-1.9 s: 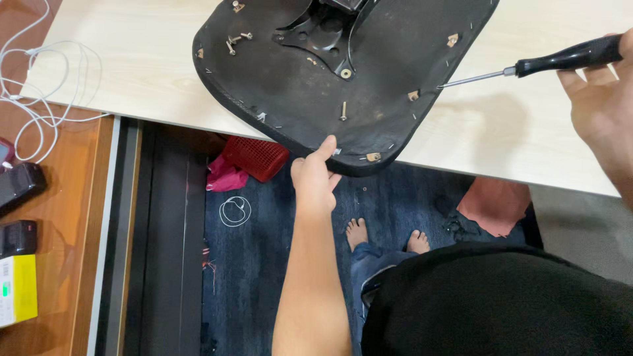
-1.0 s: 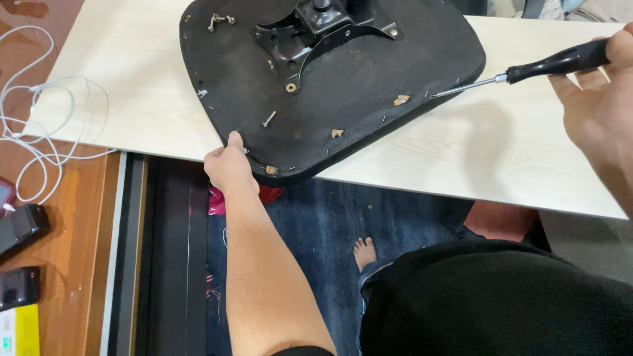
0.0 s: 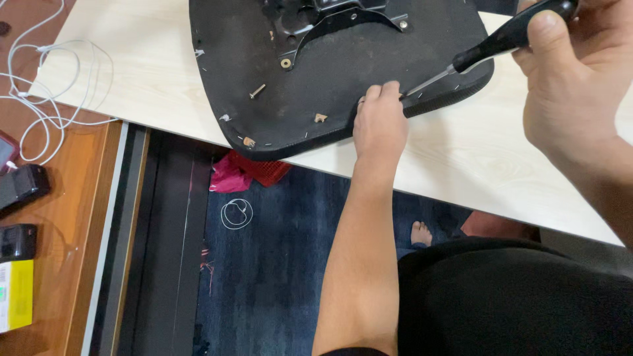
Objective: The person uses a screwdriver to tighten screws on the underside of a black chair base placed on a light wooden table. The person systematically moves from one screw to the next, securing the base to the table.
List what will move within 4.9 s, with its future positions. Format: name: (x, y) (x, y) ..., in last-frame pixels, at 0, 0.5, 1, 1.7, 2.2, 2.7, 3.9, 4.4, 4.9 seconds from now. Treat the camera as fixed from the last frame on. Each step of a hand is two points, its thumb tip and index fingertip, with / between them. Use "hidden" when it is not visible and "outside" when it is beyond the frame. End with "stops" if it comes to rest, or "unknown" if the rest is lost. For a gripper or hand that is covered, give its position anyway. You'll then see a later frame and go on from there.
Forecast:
black-handled screwdriver: (475, 55) (458, 59) (455, 58) (430, 48) (432, 49) (431, 49) (437, 44) (428, 45) (427, 49)
left hand: (394, 103)/(393, 83) (392, 106)/(394, 91) (394, 104)/(392, 90) (410, 83)/(400, 91) (408, 86)/(398, 94) (406, 89)/(396, 95) (405, 92)/(397, 93) stops
right hand: (537, 28)/(545, 23) (494, 35)/(511, 15) (481, 40)/(498, 11) (439, 38)/outside (440, 32)/(436, 2) (442, 33)/outside (462, 24)/outside (451, 20)/(439, 4) (444, 25)/(440, 11)

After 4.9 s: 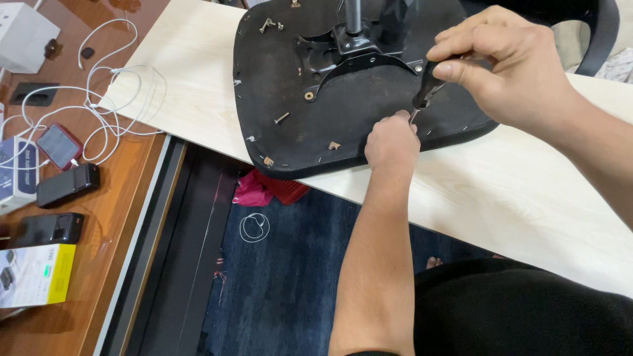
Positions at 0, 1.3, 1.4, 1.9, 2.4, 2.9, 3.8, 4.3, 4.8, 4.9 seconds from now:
black-handled screwdriver: (426, 89) (428, 88) (428, 90) (455, 88) (451, 77) (446, 82) (433, 91) (429, 105) (435, 98) (436, 98)
left hand: (413, 125)/(408, 124) (411, 125)/(405, 124) (411, 125)/(406, 124) (455, 104)/(443, 71) (457, 90)/(446, 75) (434, 116)/(423, 94) (404, 140)/(413, 119) (415, 133)/(412, 130) stops
right hand: (442, 69)/(439, 57) (441, 74)/(434, 55) (444, 74)/(434, 59) (440, 88)/(441, 55) (452, 84)/(466, 54) (455, 73)/(468, 39) (444, 84)/(440, 55) (442, 96)/(453, 75) (444, 84)/(460, 66) (452, 85)/(461, 69)

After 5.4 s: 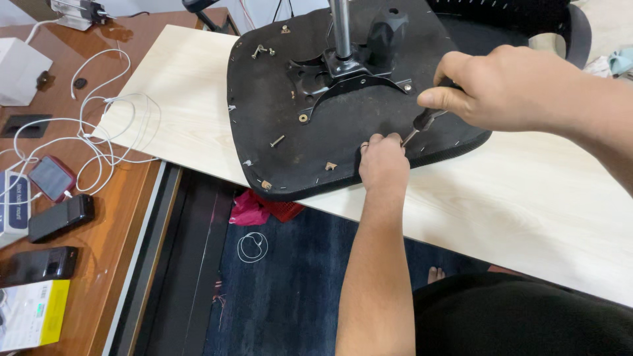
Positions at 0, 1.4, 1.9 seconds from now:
right hand: (433, 100)/(452, 82) (442, 105)/(438, 85) (439, 108)/(434, 90)

